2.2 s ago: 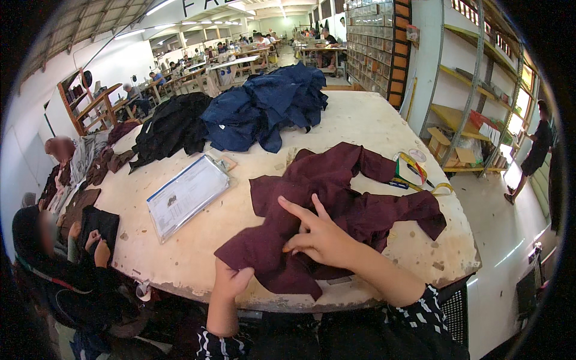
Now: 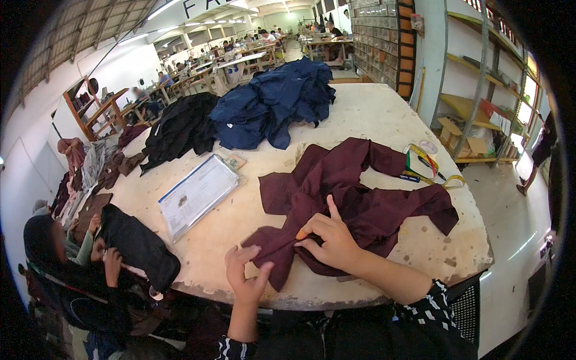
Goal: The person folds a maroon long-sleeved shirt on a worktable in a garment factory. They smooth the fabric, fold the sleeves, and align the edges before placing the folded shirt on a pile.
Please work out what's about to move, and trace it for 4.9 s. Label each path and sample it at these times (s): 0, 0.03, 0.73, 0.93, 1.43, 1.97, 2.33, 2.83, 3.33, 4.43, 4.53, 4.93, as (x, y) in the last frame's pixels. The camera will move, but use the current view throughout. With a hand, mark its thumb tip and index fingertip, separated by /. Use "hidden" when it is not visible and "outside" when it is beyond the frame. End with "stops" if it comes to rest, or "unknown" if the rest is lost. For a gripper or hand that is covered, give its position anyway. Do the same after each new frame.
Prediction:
maroon garment: (329, 200) (330, 200) (326, 214) (342, 212) (343, 211) (338, 211) (343, 212) (339, 212) (335, 214) (341, 204) (344, 201) (307, 224)
left hand: (269, 260)/(254, 253) (269, 261)/(255, 254) (251, 272)/(240, 269) (255, 259)/(251, 260) (257, 266)/(246, 261) (246, 269)/(237, 266) (232, 265)/(224, 263) (240, 265)/(229, 263) (247, 262)/(236, 259) (276, 256)/(266, 238) (308, 254)/(301, 236) (179, 234)/(176, 227)
right hand: (299, 245)/(303, 238) (299, 246)/(303, 239) (333, 213)/(326, 204) (351, 223)/(342, 212) (345, 260)/(341, 246) (349, 232)/(346, 227) (359, 226)/(365, 211) (343, 253)/(339, 237) (346, 245)/(345, 239) (333, 233)/(336, 225) (321, 245)/(325, 239) (333, 220)/(331, 204)

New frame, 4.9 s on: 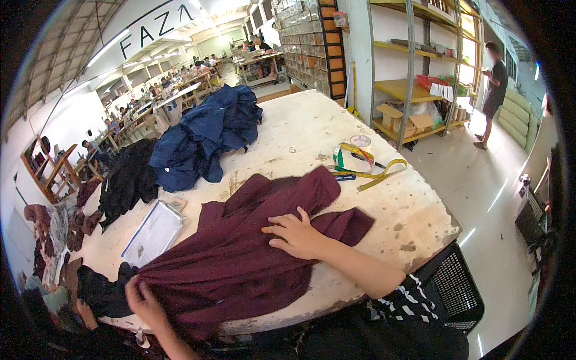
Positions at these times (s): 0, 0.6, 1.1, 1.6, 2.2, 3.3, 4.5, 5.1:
maroon garment: (248, 252) (205, 265) (236, 254) (238, 256) (239, 257) (251, 253) (238, 256) (252, 263)
left hand: (140, 283)/(137, 277) (138, 255)/(136, 253) (174, 252)/(177, 252) (177, 255)/(178, 251) (183, 252)/(185, 250) (175, 259)/(174, 257) (172, 254)/(171, 252) (182, 270)/(178, 265)
right hand: (272, 242)/(268, 228) (357, 181)/(357, 169) (349, 211)/(360, 215) (362, 180)/(375, 163) (317, 277)/(321, 269) (369, 237)/(376, 233) (358, 191)/(365, 193) (449, 161)/(456, 149)

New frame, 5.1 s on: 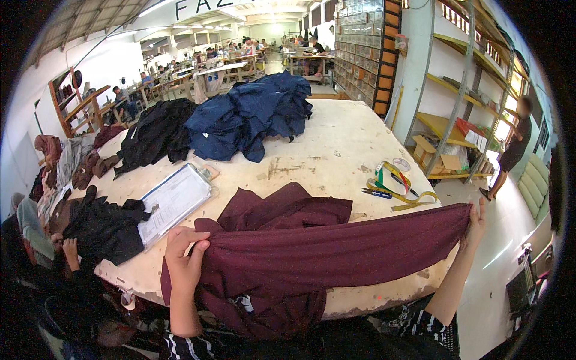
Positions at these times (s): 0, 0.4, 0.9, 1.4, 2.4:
maroon garment: (284, 252) (301, 244) (296, 240) (298, 233) (296, 238)
left hand: (208, 243)/(206, 237) (252, 210)/(250, 204) (255, 218)/(253, 212) (275, 252)/(279, 251) (257, 215)/(256, 216)
right hand: (474, 206)/(482, 197) (467, 183)/(477, 175) (367, 228)/(375, 207) (336, 231)/(338, 216) (307, 303)/(298, 277)

